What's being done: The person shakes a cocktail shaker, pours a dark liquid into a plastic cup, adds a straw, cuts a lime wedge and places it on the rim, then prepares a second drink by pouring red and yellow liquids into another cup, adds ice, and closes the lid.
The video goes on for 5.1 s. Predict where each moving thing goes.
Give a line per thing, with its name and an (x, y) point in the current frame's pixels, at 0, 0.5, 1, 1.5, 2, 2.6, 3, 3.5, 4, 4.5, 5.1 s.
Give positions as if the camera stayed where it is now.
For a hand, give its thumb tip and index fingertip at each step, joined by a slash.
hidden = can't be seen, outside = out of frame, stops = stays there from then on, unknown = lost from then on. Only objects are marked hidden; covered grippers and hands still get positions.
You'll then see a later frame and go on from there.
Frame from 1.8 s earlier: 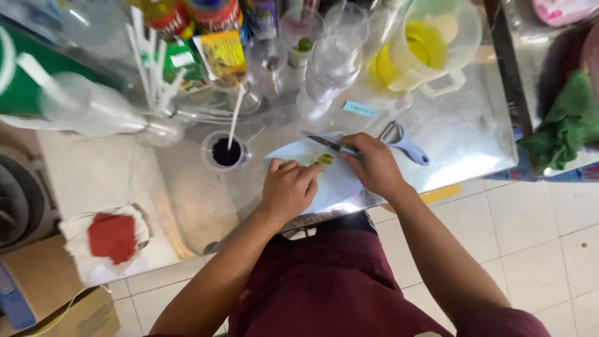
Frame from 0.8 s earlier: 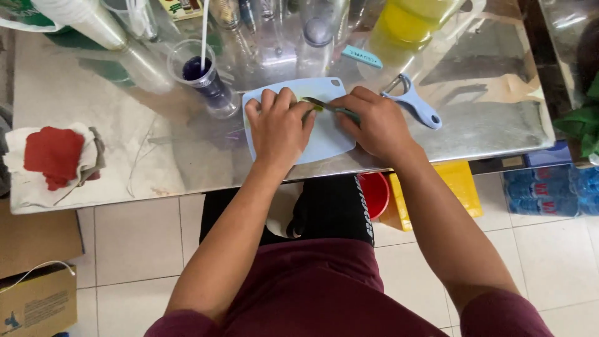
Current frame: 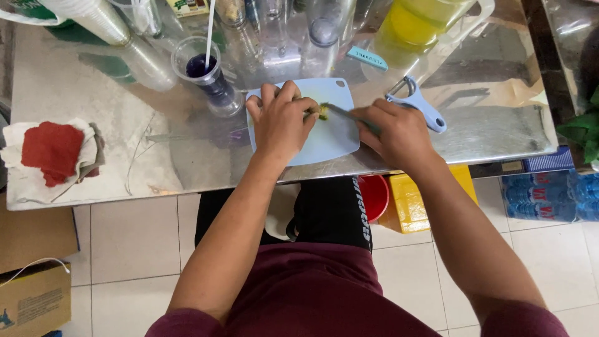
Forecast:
knife with teal handle: (358, 121) (361, 129) (353, 137) (358, 133) (355, 126) (357, 128) (351, 125) (362, 131) stops
small lime wedge: (322, 116) (320, 119) (318, 120) (324, 122) (319, 128) (324, 128) (320, 128) (313, 122) (206, 64) (221, 63) (224, 63)
left hand: (311, 117)/(312, 115) (309, 120)/(307, 119) (312, 130)/(309, 123) (316, 127)/(313, 124) (290, 119)/(290, 110) (318, 133)/(315, 128) (315, 136)/(310, 126) (303, 131)/(299, 126) (203, 67)/(197, 69) (208, 63)/(209, 67) (214, 63)/(216, 66)
right hand: (357, 123)/(354, 116) (362, 135)/(359, 124) (355, 143)/(351, 130) (360, 138)/(358, 127) (359, 130)/(357, 118) (356, 134)/(356, 121) (328, 137)/(327, 122) (316, 128)/(321, 126) (210, 62)/(213, 51) (230, 59)/(239, 50) (232, 59)/(232, 51)

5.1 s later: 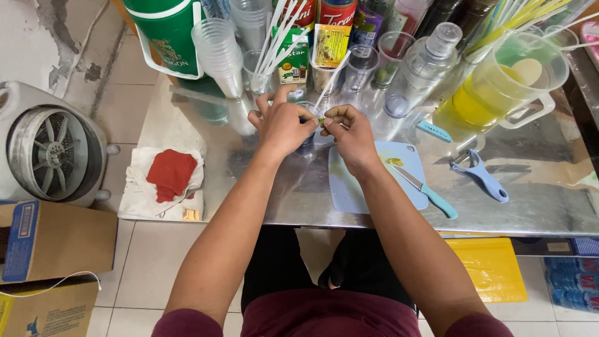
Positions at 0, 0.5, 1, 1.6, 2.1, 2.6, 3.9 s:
left hand: (315, 121)/(315, 123) (315, 123)/(316, 123) (307, 121)/(310, 123) (314, 140)/(302, 101) (314, 138)/(295, 91) (311, 143)/(279, 94) (316, 154)/(275, 95)
right hand: (326, 120)/(326, 114) (326, 122)/(323, 117) (330, 122)/(325, 115) (339, 124)/(335, 112) (339, 131)/(332, 117) (309, 116)/(321, 116) (359, 124)/(360, 115)

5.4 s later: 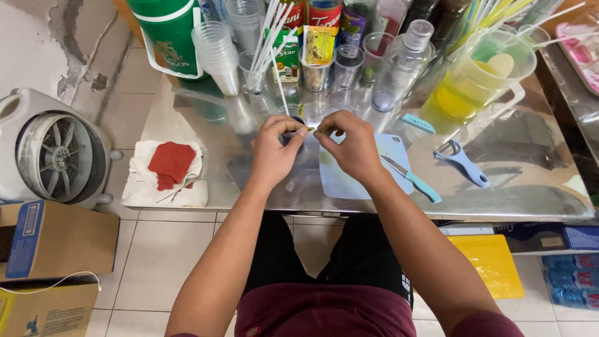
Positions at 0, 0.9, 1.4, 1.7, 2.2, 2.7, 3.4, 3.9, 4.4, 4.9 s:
small lime wedge: (311, 129) (305, 119) stops
left hand: (305, 129)/(306, 129) (307, 140)/(306, 140) (312, 142)/(309, 142) (315, 140)/(313, 140) (310, 137)/(310, 139) (300, 128)/(300, 129) (302, 123)/(300, 126) (298, 128)/(296, 122) stops
right hand: (319, 133)/(319, 127) (311, 115)/(307, 112) (313, 116)/(309, 114) (312, 117)/(307, 115) (314, 117)/(308, 109) (323, 117)/(324, 101) (310, 120)/(309, 124) (311, 122)/(310, 131) (311, 122)/(306, 130) (315, 121)/(311, 128)

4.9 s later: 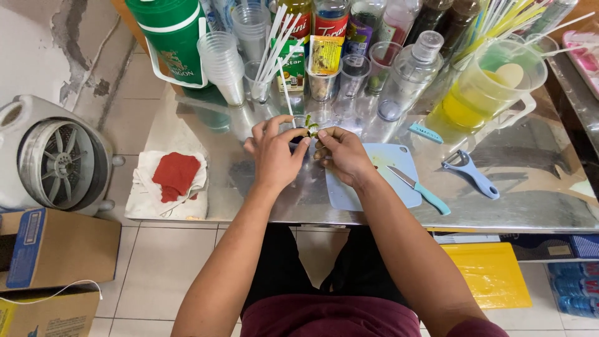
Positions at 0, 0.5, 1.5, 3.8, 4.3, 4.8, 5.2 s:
plastic cup of dark drink: (299, 137) (299, 137) (293, 137) (555, 63) (562, 56) stops
white straw: (286, 94) (286, 94) (284, 96) (579, 25) (590, 12) stops
left hand: (306, 140)/(305, 136) (295, 132)/(291, 133) (277, 159)/(261, 140) unknown
right hand: (321, 131)/(317, 138) (332, 128)/(330, 130) (296, 153)/(281, 101) (547, 82)/(560, 27) (570, 61)/(596, 39) (330, 60)/(338, 42) (274, 81)/(285, 83)

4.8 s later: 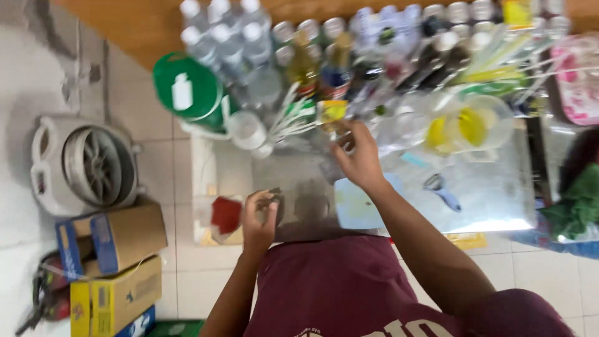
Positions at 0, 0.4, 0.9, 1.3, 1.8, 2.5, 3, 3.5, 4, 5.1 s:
empty clear plastic cup: (246, 128) (246, 128) (245, 123) (234, 120) (302, 194) (310, 197) stops
clear cocktail shaker body: (398, 133) (398, 133) (398, 133) (398, 133) (398, 133) (393, 149) (441, 173) (367, 170) (341, 158) (266, 201)
clear domed shaker lid: (410, 127) (410, 127) (410, 127) (410, 127) (410, 127) (413, 139) (483, 133) (369, 137) (344, 147) (282, 154)
small clear shaker cap: (412, 124) (412, 124) (412, 124) (412, 124) (412, 124) (456, 114) (513, 100) (397, 159) (390, 162) (390, 162)
left hand: (274, 204)/(268, 192) (235, 181)/(224, 169) (258, 138)/(234, 102) (251, 128)/(222, 98) (313, 202)/(299, 172) (389, 188)/(361, 151) (460, 176)/(463, 127) (391, 178)/(376, 133) (361, 177)/(311, 125) (265, 227)/(246, 131)
right hand: (334, 145)/(340, 130) (287, 139)/(295, 134) (279, 182)/(285, 178) (337, 170)/(341, 164) (405, 134)/(441, 122) (395, 141)/(411, 135) (506, 106)/(495, 96) (390, 167)/(399, 155) (328, 181)/(346, 119) (273, 182)/(287, 118)

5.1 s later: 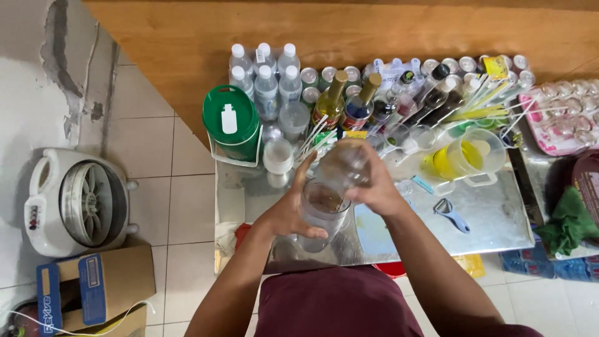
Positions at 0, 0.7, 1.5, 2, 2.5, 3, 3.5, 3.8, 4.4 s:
clear cocktail shaker body: (320, 215) (289, 197) (341, 193) (391, 186) (400, 175) (404, 176) (410, 176) stops
clear domed shaker lid: (343, 168) (335, 219) hidden hidden hidden hidden hidden hidden hidden
glass bottle of red syrup: (405, 110) (405, 110) (406, 109) (427, 88) (481, 115) (404, 195) (342, 240) (341, 230) (345, 222)
black bottle cap: (440, 72) (440, 72) (443, 74) (475, 37) (574, 51) (505, 125) (436, 171) (411, 199) (406, 199)
left hand: (328, 238)/(307, 150) (310, 218)/(268, 163) (368, 215)/(328, 163) (413, 201)/(374, 167) (419, 194)/(383, 159) (435, 214)/(419, 176) (394, 253)/(370, 229) (384, 246)/(359, 223) (382, 245)/(361, 217)
right hand: (341, 191)/(344, 139) (322, 235)/(341, 211) (430, 73)/(447, 64) (466, 38)/(486, 33) (557, 51)/(572, 50) (494, 131)/(490, 130) (440, 173)/(427, 163) (409, 200)/(403, 180) (406, 199)/(403, 183)

